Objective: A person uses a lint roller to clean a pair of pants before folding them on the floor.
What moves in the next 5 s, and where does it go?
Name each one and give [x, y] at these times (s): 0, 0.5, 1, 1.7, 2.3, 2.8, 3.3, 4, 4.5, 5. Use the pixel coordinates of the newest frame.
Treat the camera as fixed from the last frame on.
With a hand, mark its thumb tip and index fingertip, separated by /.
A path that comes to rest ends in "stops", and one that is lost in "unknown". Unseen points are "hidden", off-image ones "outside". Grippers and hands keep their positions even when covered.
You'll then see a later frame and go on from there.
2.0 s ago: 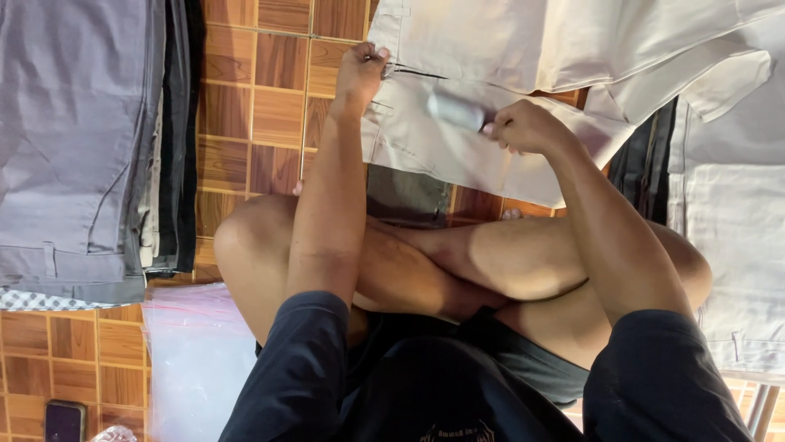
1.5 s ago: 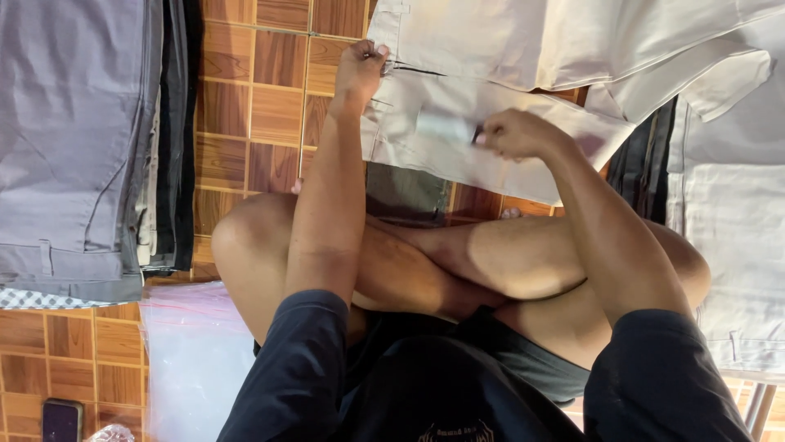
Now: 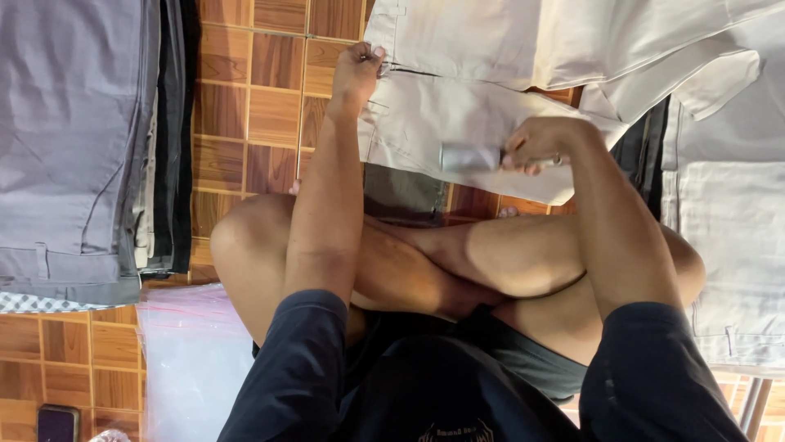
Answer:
lint roller: [483, 158] [439, 142] [440, 105] [423, 116] [407, 151] [482, 40] [523, 35] [540, 37] [539, 29] [523, 82]
cream pants: [503, 83] [503, 79] [498, 78] [498, 79] [499, 81] [461, 104] [477, 101] [388, 133] [396, 138] [395, 135]
left hand: [380, 49]/[380, 62] [379, 48]/[382, 60] [378, 47]/[380, 56] [377, 48]/[379, 59] [379, 48]/[381, 60] [333, 105]/[339, 107] [465, 87]/[475, 59] [322, 144]/[310, 137] [442, 62]/[423, 26] [453, 98]/[410, 48]
right hand: [510, 161]/[515, 167] [463, 150]/[465, 156] [463, 125]/[464, 124] [451, 131]/[452, 129] [437, 156]/[432, 153] [490, 69]/[483, 85] [522, 74]/[525, 83] [533, 70]/[534, 81] [525, 65]/[525, 72] [526, 110]/[521, 125]

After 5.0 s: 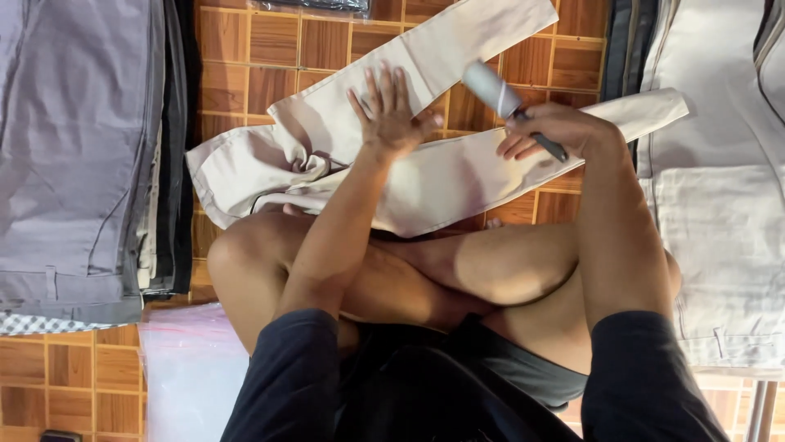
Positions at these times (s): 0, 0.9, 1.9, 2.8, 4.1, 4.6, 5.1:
lint roller: [503, 101] [456, 109] [529, 48] [485, 97] [432, 82] [446, 94] [459, 82]
left hand: [440, 118]/[398, 74] [435, 149]/[399, 95] stops
right hand: [507, 125]/[505, 140] [475, 127]/[474, 137] [526, 76]/[521, 82] [487, 107]/[482, 112] [463, 94]/[460, 101] [477, 101]/[480, 107] [487, 103]/[491, 109]

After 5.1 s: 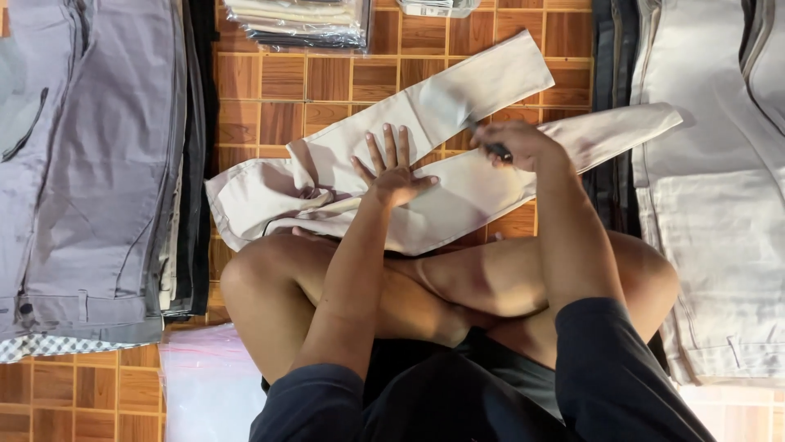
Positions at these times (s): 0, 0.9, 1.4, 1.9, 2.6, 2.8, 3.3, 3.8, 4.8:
lint roller: [456, 113] [549, 81] [545, 82] [542, 57] [533, 35] [482, 60] [521, 49] [522, 90] [406, 153]
cream pants: [390, 174] [392, 174] [390, 175] [390, 175] [412, 172] [409, 173] [404, 159] [402, 168] [400, 175]
left hand: [436, 176]/[402, 130] [435, 176]/[402, 128] [434, 175]/[402, 128] [426, 160]/[399, 129] [424, 165]/[407, 132] [428, 167]/[412, 131] [391, 142]/[380, 113] [398, 160]/[368, 130] [400, 174]/[362, 130]
right hand: [484, 131]/[489, 136] [541, 114]/[537, 120] [548, 103]/[538, 117] [530, 90]/[541, 90] [533, 87]/[531, 80] [496, 108]/[500, 90] [506, 93]/[525, 79] [520, 126]/[520, 128] [443, 161]/[438, 164]

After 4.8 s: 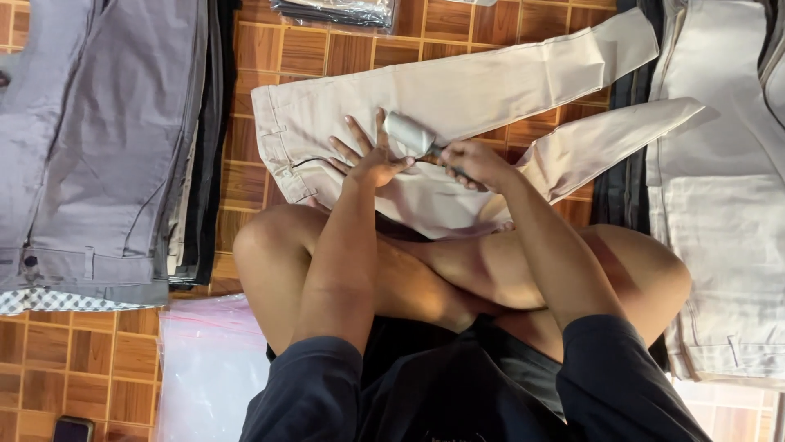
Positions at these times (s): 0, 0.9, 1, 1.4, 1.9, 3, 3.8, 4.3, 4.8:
lint roller: [418, 139] [543, 70] [549, 69] [451, 81] [411, 116] [506, 96] [453, 134] [429, 149] [434, 130]
right hand: [454, 149]/[449, 152] [533, 99]/[520, 108] [539, 95]/[526, 103] [467, 111]/[465, 118] [439, 128]/[437, 137] [501, 124]/[497, 129] [473, 159]/[476, 159] [455, 162]/[455, 162] [455, 154]/[455, 155]

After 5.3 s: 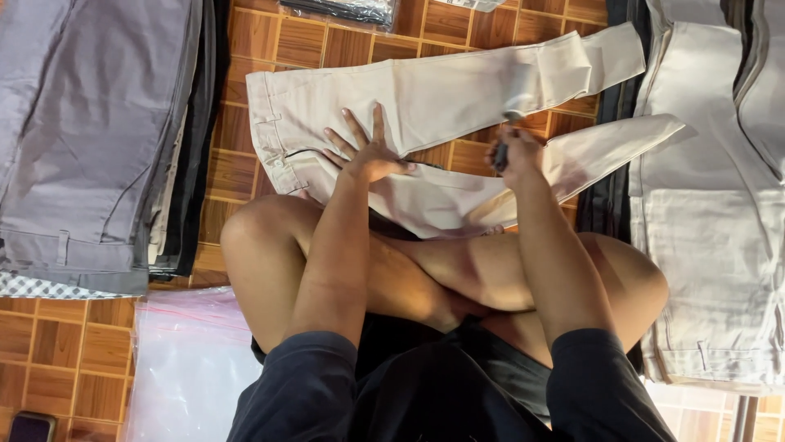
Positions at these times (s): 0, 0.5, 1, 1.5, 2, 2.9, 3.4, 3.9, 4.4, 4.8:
lint roller: [515, 103] [539, 97] [514, 93] [433, 95] [543, 80] [541, 79] [492, 117] [458, 143] [453, 160] [490, 105]
cream pants: [405, 153] [407, 156] [404, 158] [409, 155] [418, 143] [457, 165] [452, 174] [449, 177] stops
left hand: [415, 168]/[375, 107] [416, 170]/[376, 107] [415, 175]/[375, 109] [419, 172]/[379, 108] [430, 113]/[407, 89] [460, 146]/[450, 108] [407, 136]/[380, 109] [412, 157]/[363, 116] [415, 169]/[362, 119] [413, 172]/[361, 118]
right hand: [504, 127]/[500, 130] [536, 123]/[523, 127] [511, 117]/[507, 122] [458, 120]/[451, 129] [537, 106]/[522, 111] [533, 109]/[529, 110] [509, 142]/[510, 139] [490, 159]/[488, 156] [490, 166]/[485, 163] [504, 135]/[502, 130]

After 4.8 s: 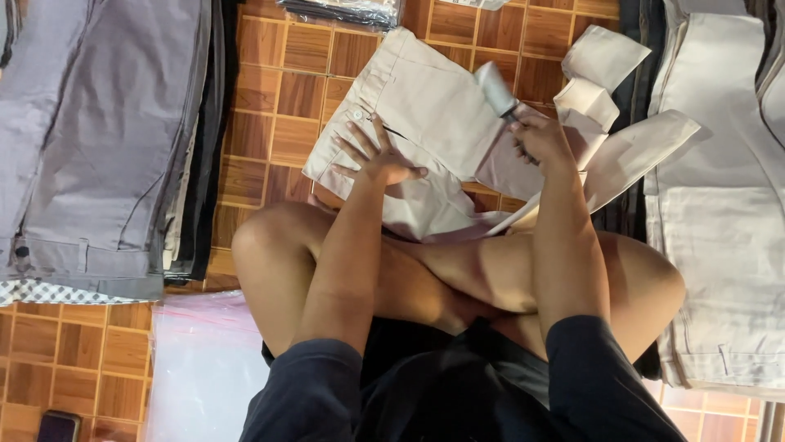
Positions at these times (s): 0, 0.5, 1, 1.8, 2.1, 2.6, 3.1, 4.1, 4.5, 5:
lint roller: [500, 98] [498, 97] [494, 90] [461, 147] [492, 88] [456, 102] [437, 126] [404, 114] [418, 94] [447, 70]
left hand: [422, 170]/[369, 117] [426, 170]/[370, 117] [428, 170]/[371, 116] [480, 220]/[482, 187] [493, 229]/[481, 188] [475, 233]/[482, 191] [472, 229]/[482, 188] [381, 115]/[379, 115] stops
right hand: [515, 129]/[513, 124] [512, 125]/[514, 122] [508, 119]/[508, 115] [493, 154]/[490, 152] [505, 118]/[507, 110] [480, 126]/[479, 116] [468, 137]/[466, 133] [434, 130]/[432, 121] [440, 113]/[442, 107] [465, 99]/[462, 97]

